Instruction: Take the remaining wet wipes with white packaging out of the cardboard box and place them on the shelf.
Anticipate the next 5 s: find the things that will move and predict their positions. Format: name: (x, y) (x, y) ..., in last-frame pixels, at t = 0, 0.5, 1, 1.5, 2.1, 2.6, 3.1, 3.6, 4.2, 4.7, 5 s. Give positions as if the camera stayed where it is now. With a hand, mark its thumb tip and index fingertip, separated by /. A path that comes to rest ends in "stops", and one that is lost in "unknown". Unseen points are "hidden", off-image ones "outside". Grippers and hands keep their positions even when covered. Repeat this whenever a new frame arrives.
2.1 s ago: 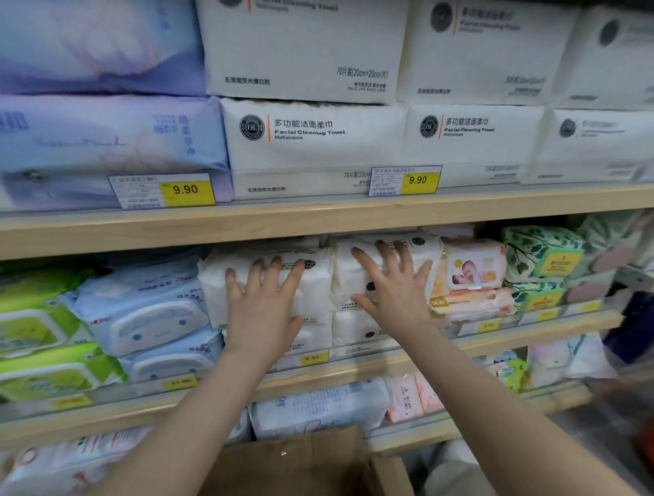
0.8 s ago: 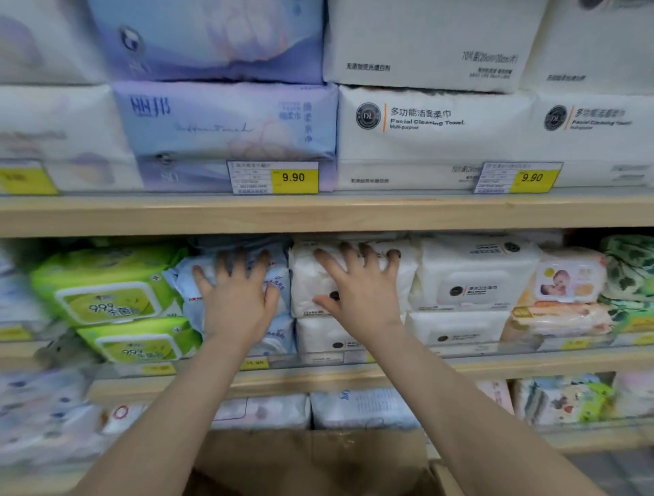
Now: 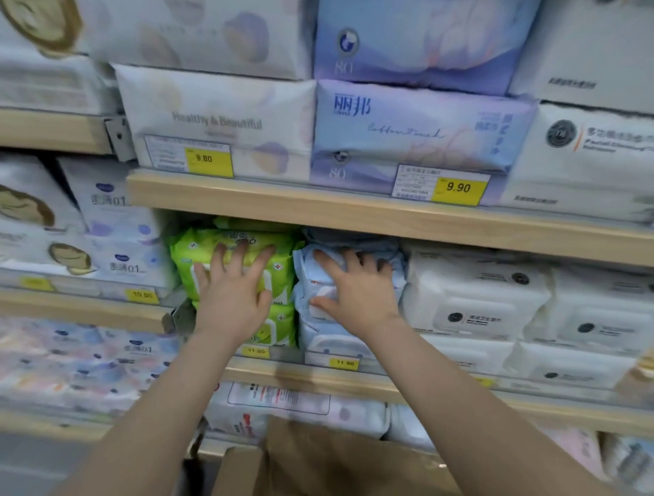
left hand: (264, 293)/(267, 253) (274, 285)/(269, 246) (396, 287)/(384, 262) (399, 284)/(386, 264) (227, 312)/(216, 288) (226, 317)/(199, 266) (277, 272)/(271, 251) (301, 302)/(289, 275) (327, 371)/(319, 319) (392, 336)/(401, 266) (382, 332)/(393, 263)
right hand: (314, 301)/(324, 257) (317, 291)/(324, 242) (415, 294)/(426, 260) (411, 303)/(426, 263) (282, 289)/(293, 247) (236, 267)/(253, 233) (316, 293)/(331, 261) (342, 306)/(347, 274) (369, 375)/(363, 334) (446, 363)/(441, 287) (442, 357)/(439, 282)

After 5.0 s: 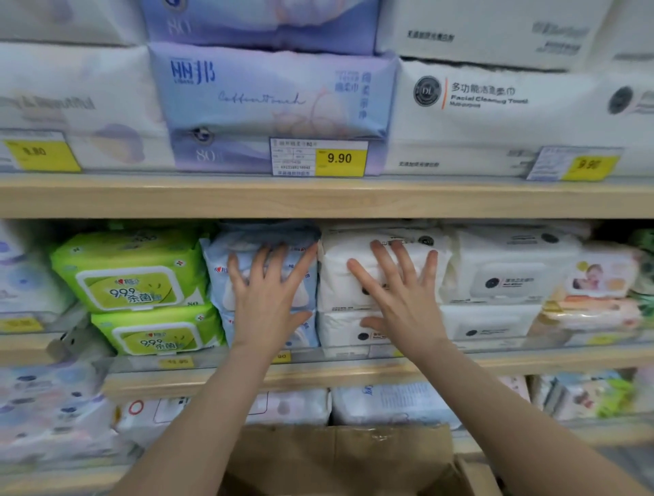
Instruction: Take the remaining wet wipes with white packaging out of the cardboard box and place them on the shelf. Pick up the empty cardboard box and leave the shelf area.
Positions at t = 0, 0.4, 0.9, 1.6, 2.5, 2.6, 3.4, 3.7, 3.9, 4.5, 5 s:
open brown cardboard box: (339, 467) (339, 467) (339, 467) (339, 467) outside outside outside outside outside hidden hidden
left hand: (306, 319)/(306, 247) (307, 319)/(298, 252) (265, 418)/(253, 357) outside/(257, 456) outside outside unknown
right hand: (368, 333)/(355, 259) (374, 344)/(355, 261) (450, 404)/(436, 332) outside/(479, 449) outside/(467, 489) outside/(450, 486) (53, 437)/(23, 338) outside outside unknown

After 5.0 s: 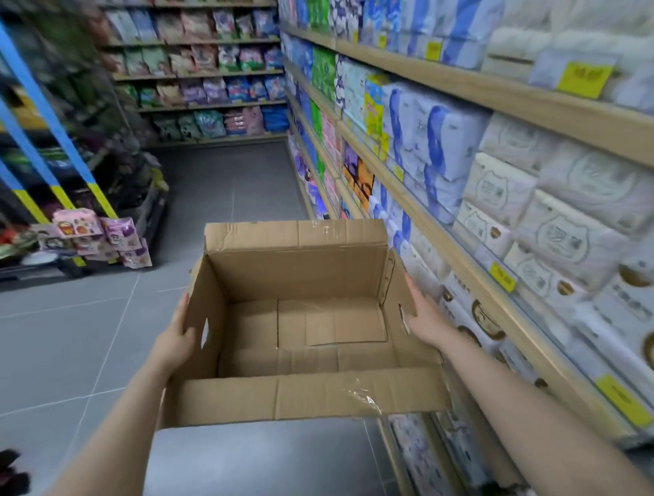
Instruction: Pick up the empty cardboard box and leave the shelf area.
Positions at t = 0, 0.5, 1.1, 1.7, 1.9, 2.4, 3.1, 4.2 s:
open brown cardboard box: (301, 322) (289, 239) (264, 180) (254, 137) (255, 124) (250, 106) (250, 87) (244, 78)
left hand: (189, 330)/(188, 293) (204, 253)/(206, 224) (202, 191)/(202, 171) (211, 144)/(211, 131) (217, 130)/(215, 119) (220, 110)/(218, 102) (224, 94)/(223, 86) (225, 84)/(224, 80)
right hand: (410, 312)/(409, 271) (365, 236)/(365, 208) (327, 186)/(325, 165) (304, 145)/(304, 131) (300, 134)/(299, 120) (287, 115)/(288, 103) (279, 94)/(280, 83) (266, 81)/(267, 75)

